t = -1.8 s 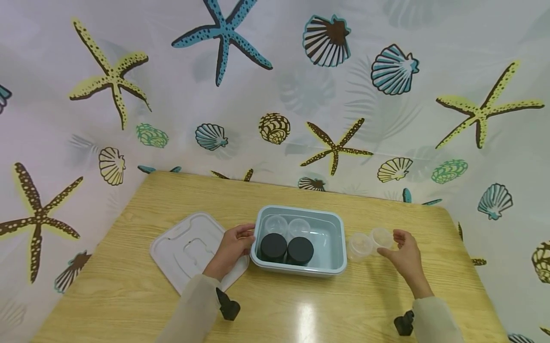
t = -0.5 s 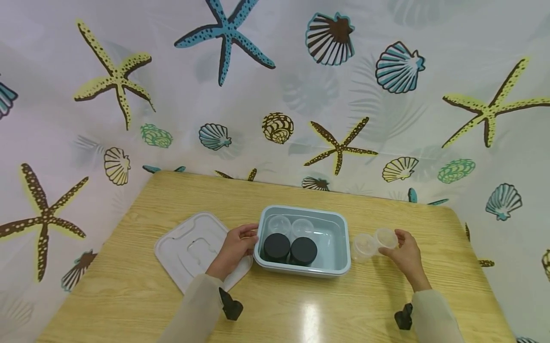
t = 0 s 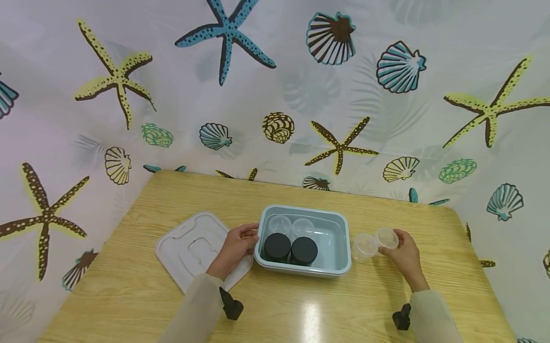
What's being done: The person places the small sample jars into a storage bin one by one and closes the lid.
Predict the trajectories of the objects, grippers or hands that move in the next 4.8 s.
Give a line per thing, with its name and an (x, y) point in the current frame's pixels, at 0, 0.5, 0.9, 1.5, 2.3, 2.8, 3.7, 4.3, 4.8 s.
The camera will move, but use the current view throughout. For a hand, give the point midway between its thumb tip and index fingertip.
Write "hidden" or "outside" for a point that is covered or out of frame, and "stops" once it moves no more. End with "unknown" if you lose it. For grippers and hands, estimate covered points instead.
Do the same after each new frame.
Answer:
small clear plastic jar: (387, 239) (391, 239) (394, 237) (392, 231) (382, 225) (374, 224) (357, 216) (341, 218) (336, 222)
right hand: (362, 233) (366, 232) (369, 229) (368, 224) (358, 218) (351, 216) (335, 211) (321, 212) (317, 215)

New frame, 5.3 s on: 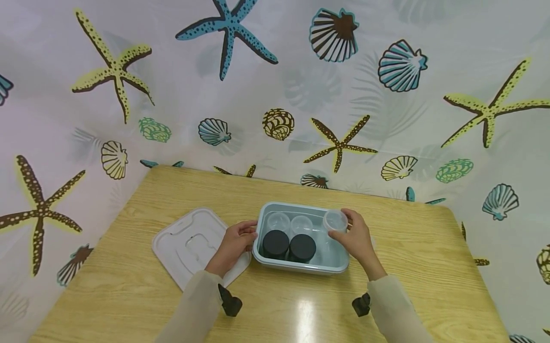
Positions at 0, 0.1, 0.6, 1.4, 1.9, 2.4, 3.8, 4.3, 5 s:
small clear plastic jar: (335, 223) (335, 223) (334, 224) (331, 225) (326, 226) stops
right hand: (316, 216) (316, 216) (315, 217) (313, 218) (308, 219) (307, 221) (316, 217) (325, 220) (328, 223)

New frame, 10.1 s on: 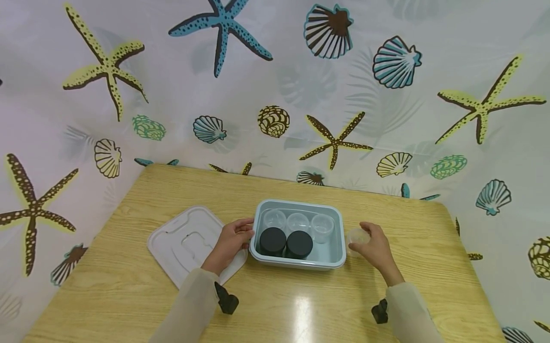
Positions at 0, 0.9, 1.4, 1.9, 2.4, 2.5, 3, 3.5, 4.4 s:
small clear plastic jar: (358, 239) (358, 239) (360, 235) (362, 229) (362, 226) (361, 226) (355, 224) (346, 229) (334, 238)
right hand: (334, 227) (333, 229) (335, 225) (336, 219) (336, 215) (335, 215) (328, 215) (319, 219) (308, 228)

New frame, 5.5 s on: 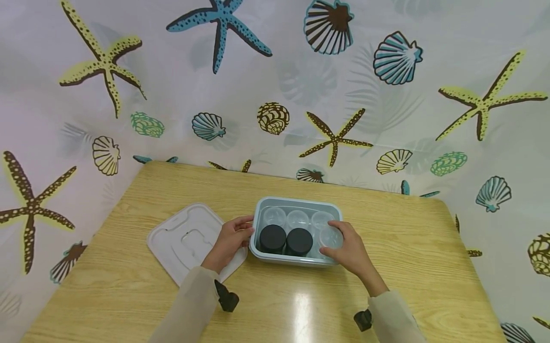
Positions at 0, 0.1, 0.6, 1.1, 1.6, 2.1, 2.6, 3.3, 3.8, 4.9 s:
left hand: (243, 217) (242, 217) (243, 217) (242, 217) (242, 217) (242, 217) (237, 215) (232, 214) (224, 213) (199, 213)
right hand: (306, 229) (305, 229) (305, 229) (305, 229) (305, 229) (307, 229) (315, 232) (316, 240) (309, 246) (286, 264)

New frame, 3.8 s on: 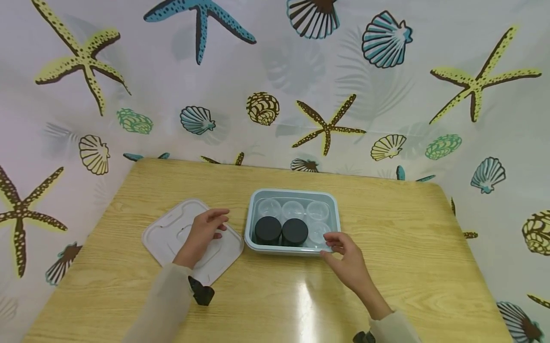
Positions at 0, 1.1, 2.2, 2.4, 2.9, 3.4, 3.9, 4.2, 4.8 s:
white storage bin lid: (192, 243) (192, 243) (192, 243) (192, 243) (194, 246) (194, 246) (199, 251) (199, 254) (196, 261)
left hand: (218, 208) (193, 209) (173, 209) (170, 207) (167, 206) (168, 208) (168, 212) (167, 215) (159, 224)
right hand: (304, 237) (281, 256) (248, 267) (242, 267) (234, 267) (229, 268) (223, 270) (223, 270) (219, 273)

